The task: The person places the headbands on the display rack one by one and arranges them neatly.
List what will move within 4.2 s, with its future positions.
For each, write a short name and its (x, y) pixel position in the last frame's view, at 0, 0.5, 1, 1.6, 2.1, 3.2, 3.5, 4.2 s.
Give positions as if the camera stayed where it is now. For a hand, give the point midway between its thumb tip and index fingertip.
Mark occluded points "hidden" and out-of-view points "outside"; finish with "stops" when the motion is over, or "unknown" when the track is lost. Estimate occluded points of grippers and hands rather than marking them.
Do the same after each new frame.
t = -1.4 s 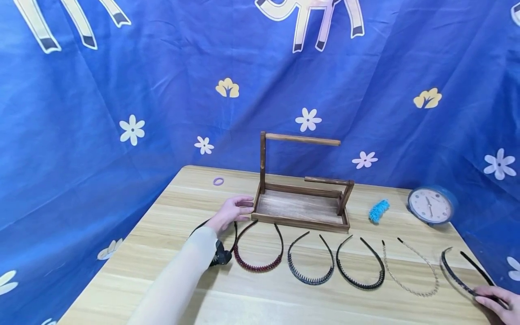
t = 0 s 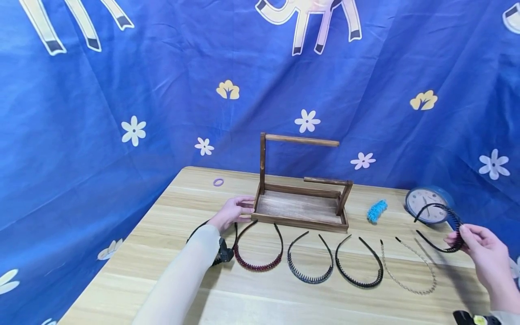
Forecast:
dark navy toothed headband: (456, 227) (422, 210) (406, 185) (378, 159) (354, 152) (298, 148) (285, 147) (276, 148)
right hand: (448, 230) (414, 209) (397, 182) (368, 152) (343, 143) (287, 137) (273, 136) (265, 138)

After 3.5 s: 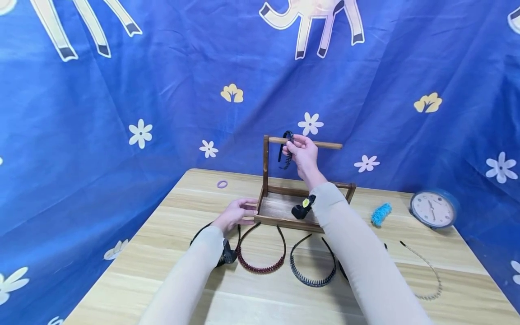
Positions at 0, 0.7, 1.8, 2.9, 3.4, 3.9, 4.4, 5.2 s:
dark navy toothed headband: (288, 149) (279, 150) (272, 146) stops
right hand: (276, 138) (268, 140) (288, 160) (355, 214) (392, 237) (420, 252) (421, 273) (416, 294)

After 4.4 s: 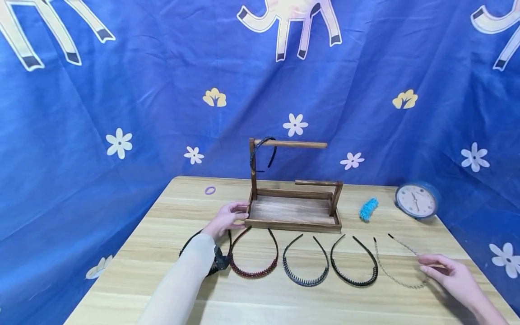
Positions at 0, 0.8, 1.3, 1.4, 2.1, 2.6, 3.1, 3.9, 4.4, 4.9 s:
thin beige wavy headband: (416, 286) (414, 286) (416, 290) (417, 291) (420, 292) (425, 279) (441, 268) (413, 220) (387, 181) (368, 163)
right hand: (409, 264) (406, 286) (404, 292) (404, 293) (407, 287) (408, 275) (420, 257) (398, 214) (375, 177) (355, 156)

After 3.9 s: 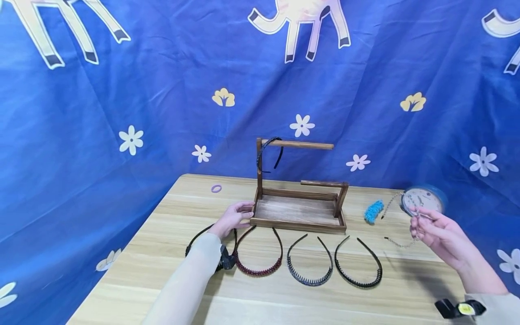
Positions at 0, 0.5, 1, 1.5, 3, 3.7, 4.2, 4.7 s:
thin beige wavy headband: (416, 218) (394, 183) (375, 166) (353, 158) (290, 157) (281, 157) stops
right hand: (404, 216) (381, 179) (361, 157) (339, 147) (275, 146) (265, 148) (263, 151) (264, 153)

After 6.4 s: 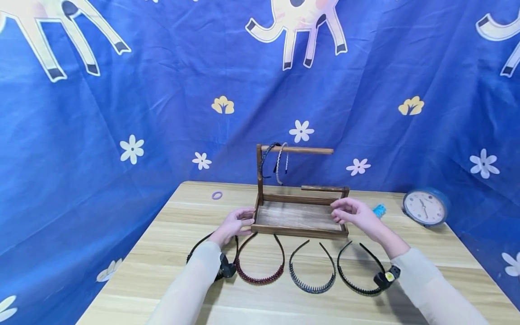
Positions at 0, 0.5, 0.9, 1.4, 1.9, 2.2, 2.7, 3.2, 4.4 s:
black toothed headband: (365, 292) (365, 292) (365, 292) (365, 292) (370, 289) (365, 278) (371, 251) (382, 239) (395, 192)
right hand: (321, 209) (348, 235) (355, 267) (359, 287) (357, 292) (357, 285) (369, 261) (380, 242) (393, 194)

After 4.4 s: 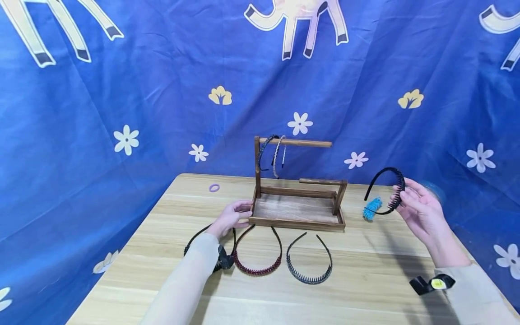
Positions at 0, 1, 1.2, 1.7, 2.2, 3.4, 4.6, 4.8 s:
black toothed headband: (400, 188) (365, 154) (356, 152) (335, 150) (309, 152) (290, 154) (285, 150) (285, 150)
right hand: (391, 189) (356, 147) (346, 145) (324, 143) (298, 144) (279, 146) (314, 204) (319, 217)

